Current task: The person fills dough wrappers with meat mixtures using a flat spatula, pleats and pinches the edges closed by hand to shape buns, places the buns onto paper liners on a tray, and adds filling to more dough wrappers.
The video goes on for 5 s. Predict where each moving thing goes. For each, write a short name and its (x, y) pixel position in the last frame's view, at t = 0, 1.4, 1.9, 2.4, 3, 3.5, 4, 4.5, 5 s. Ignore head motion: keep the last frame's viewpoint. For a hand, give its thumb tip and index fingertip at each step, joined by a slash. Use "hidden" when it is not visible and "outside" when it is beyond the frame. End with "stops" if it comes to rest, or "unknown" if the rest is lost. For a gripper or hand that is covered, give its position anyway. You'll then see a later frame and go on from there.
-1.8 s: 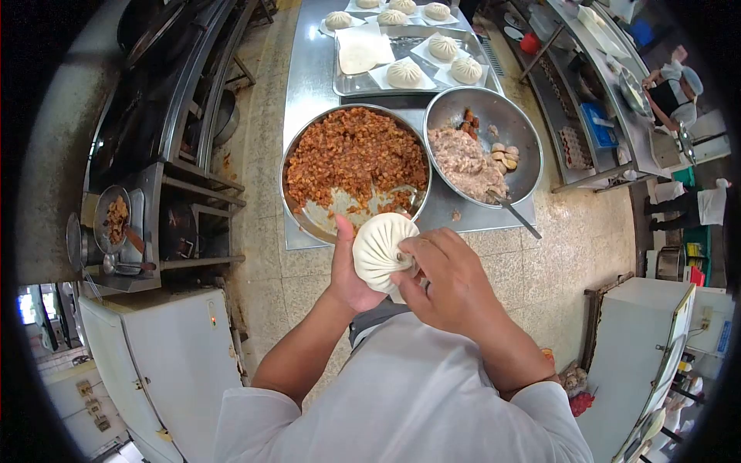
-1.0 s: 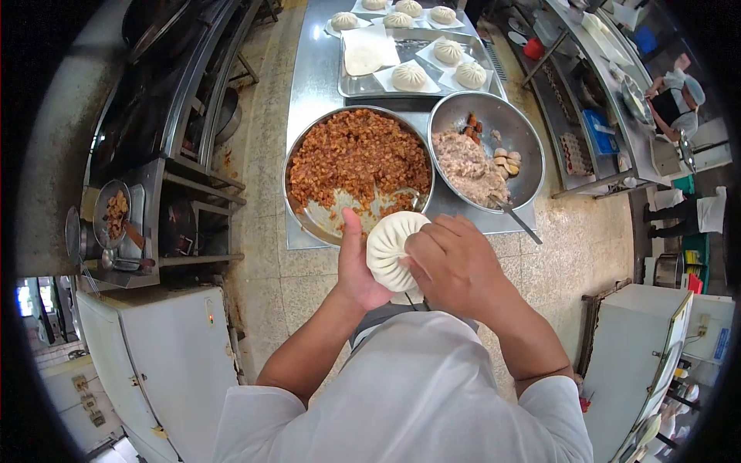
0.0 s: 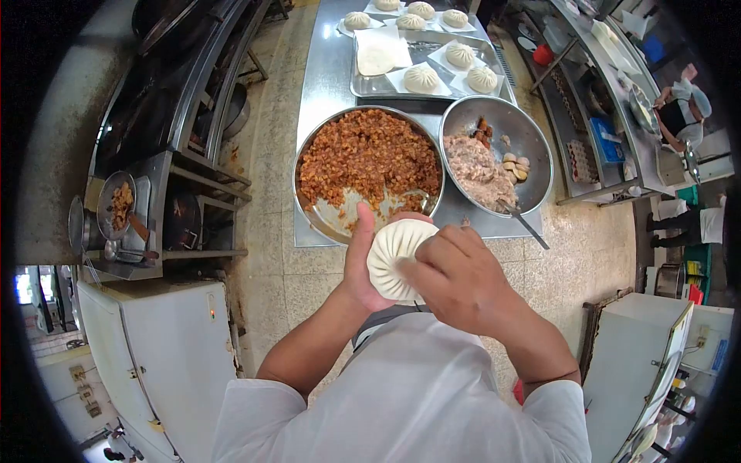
pleated white bun: (403, 258) (425, 259) (427, 252) (454, 210) (430, 227) (610, 214) (611, 193) (608, 120) (567, 77)
left hand: (355, 206)/(425, 217) (368, 207)/(444, 214) (369, 205)/(443, 211) (404, 184)/(445, 165) (364, 209)/(418, 178) (588, 201)/(592, 182) (589, 171)/(607, 171) (585, 108)/(583, 112) (547, 68)/(553, 57)
right hand: (423, 284)/(420, 270) (447, 276)/(454, 258) (444, 266)/(445, 252) (511, 191)/(466, 167) (492, 204)/(438, 183) (634, 210)/(608, 190) (621, 211)/(619, 190) (610, 130)/(600, 106) (590, 80)/(573, 49)

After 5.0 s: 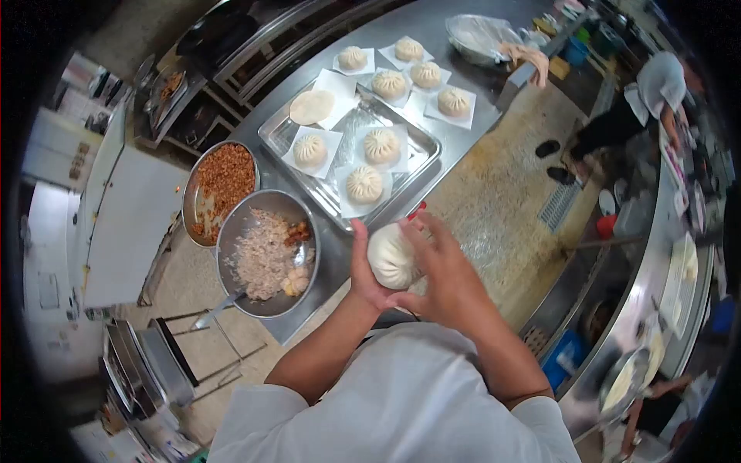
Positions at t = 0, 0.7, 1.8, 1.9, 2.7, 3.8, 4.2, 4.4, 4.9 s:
pleated white bun: (394, 256) (474, 147) (453, 124) (451, 124) (389, 88) (346, 128) (343, 123) (352, 120) (352, 120)
square white paper liner: hidden (338, 70) (338, 89) (337, 89) (372, 96) (358, 131) (366, 132) stops
left hand: (350, 220)/(406, 213) (391, 108)/(380, 100) (329, 83)/(327, 80) (329, 83)/(326, 81) (367, 100)/(360, 96) (325, 121)/(327, 125) (319, 110)/(317, 116) (295, 110)/(296, 113) (306, 116)/(307, 122)
right hand: (401, 290)/(413, 223) (488, 116)/(462, 116) (453, 87)/(437, 101) (452, 87)/(435, 101) (390, 90)/(373, 65) (360, 131)/(332, 118) (348, 119)/(326, 107) (315, 99)/(316, 88) (313, 111)/(318, 99)

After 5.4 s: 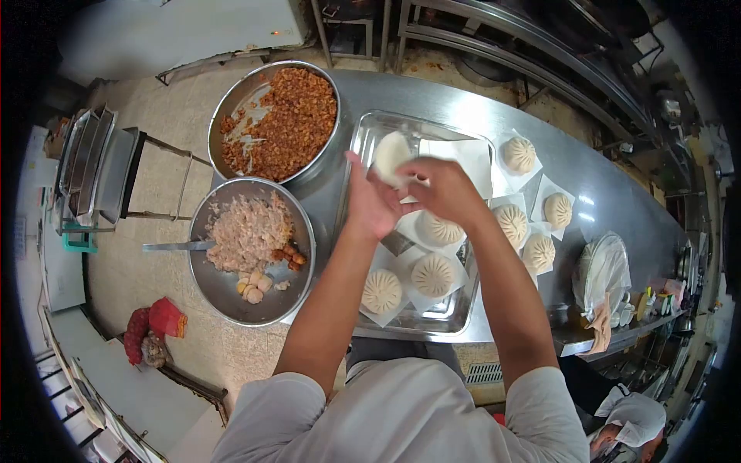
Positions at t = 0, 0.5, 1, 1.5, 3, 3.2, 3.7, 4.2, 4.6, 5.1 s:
round flat dough wrapper: (394, 160) (368, 267) (293, 393) (182, 317) (193, 129) (201, 131) (209, 138) (209, 113) (212, 108) (217, 111)
flat metal spatula: (178, 247) (178, 247) (178, 247) (178, 247) (242, 138) (261, 133) (233, 148) (226, 151) (206, 119) (194, 125)
left hand: (354, 152)/(397, 155) (279, 263)/(362, 242) (235, 408)/(293, 385) (141, 319)/(169, 301) (174, 106)/(195, 112) (186, 107)/(205, 116) (195, 114)/(211, 124) (193, 92)/(213, 97) (197, 77)/(214, 85) (202, 87)/(218, 90)
right hand: (417, 182)/(412, 165) (494, 307)/(491, 304) (416, 380)/(420, 377) (169, 304)/(164, 291) (211, 172)/(222, 156) (232, 157)/(243, 148) (216, 160)/(226, 153) (211, 157)/(221, 152) (179, 148)/(184, 134) (168, 157)/(173, 143)

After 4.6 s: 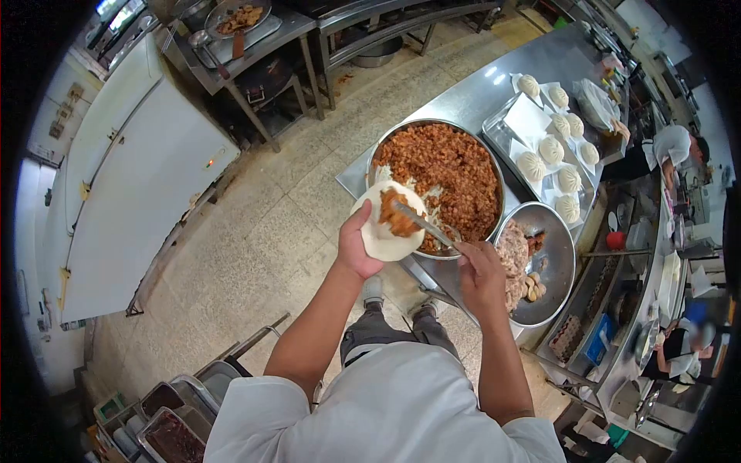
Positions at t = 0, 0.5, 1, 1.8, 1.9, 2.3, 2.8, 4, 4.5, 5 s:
round flat dough wrapper: (390, 221) (392, 222) (378, 232) (351, 255) (345, 253) (392, 220) (408, 220) (387, 219) (414, 242) (430, 244)
flat metal spatula: (426, 226) (419, 243) (435, 243) (419, 238) (423, 240) (419, 232) (429, 243) (471, 232) (448, 260) (456, 264)
left hand: (367, 200)/(392, 192) (381, 205)/(395, 195) (364, 223)/(382, 206) (313, 249)/(347, 231) (315, 244)/(349, 226) (373, 211)/(392, 197) (397, 208)/(409, 196) (355, 209)/(384, 195) (396, 232)/(419, 219) (409, 226)/(433, 218)
right hand: (465, 261)/(459, 246) (465, 279)/(457, 265) (477, 269)/(470, 256) (444, 253)/(435, 243) (448, 253)/(439, 244) (457, 272)/(451, 253) (474, 280)/(468, 263) (497, 272)/(493, 259) (495, 289)/(491, 272) (496, 299)/(493, 286)

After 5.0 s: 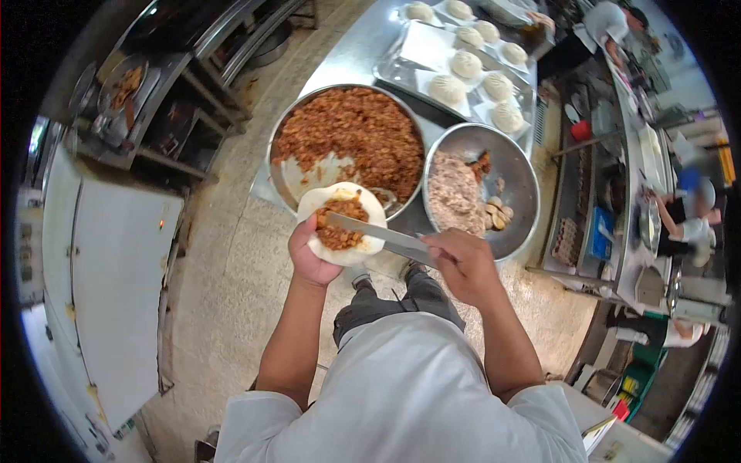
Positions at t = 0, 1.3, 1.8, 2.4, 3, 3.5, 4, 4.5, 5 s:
round flat dough wrapper: (342, 223) (407, 233) (409, 217) (424, 198) (413, 219) (432, 270) (425, 266) (411, 260) (439, 232)
flat metal spatula: (377, 231) (511, 199) (495, 194) (454, 203) (441, 233) (502, 238) (485, 236) (481, 251) (464, 243)
left hand: (309, 217)/(337, 194) (380, 239)/(393, 199) (389, 212)/(404, 191) (409, 192)/(418, 171) (399, 216)/(408, 192) (415, 261)/(435, 247) (409, 256)/(429, 243) (393, 248)/(415, 235) (415, 216)/(440, 203)
right hand: (434, 254)/(424, 241) (535, 216)/(530, 212) (519, 211)/(514, 206) (498, 242)/(492, 225) (491, 265)/(482, 249) (528, 256)/(520, 247) (512, 256)/(504, 244) (502, 263)/(495, 253) (499, 269)/(496, 255)

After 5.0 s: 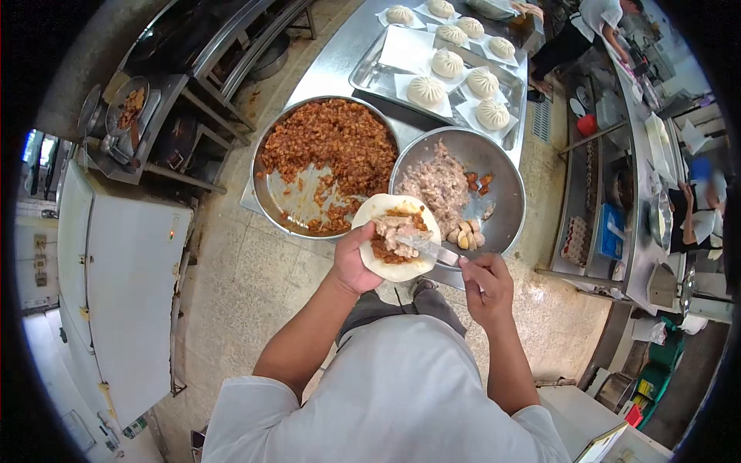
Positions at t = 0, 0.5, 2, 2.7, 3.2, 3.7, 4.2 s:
round flat dough wrapper: (396, 237) (382, 223) (377, 222) (369, 265) (366, 257) (378, 275) (383, 277)
flat metal spatula: (428, 248) (423, 241) (413, 250) (455, 265) (424, 270) (483, 256) (467, 260)
left hand: (367, 223)/(399, 208) (354, 217)/(382, 192) (366, 223)/(378, 196) (346, 263)/(369, 246) (348, 262)/(367, 240) (356, 275)/(378, 260) (361, 277)/(386, 261)
right hand: (468, 274)/(462, 260) (472, 279)/(463, 262) (480, 270)/(465, 257) (486, 283)/(480, 270) (475, 294)/(465, 279) (513, 273)/(513, 275) (505, 274)/(502, 272)

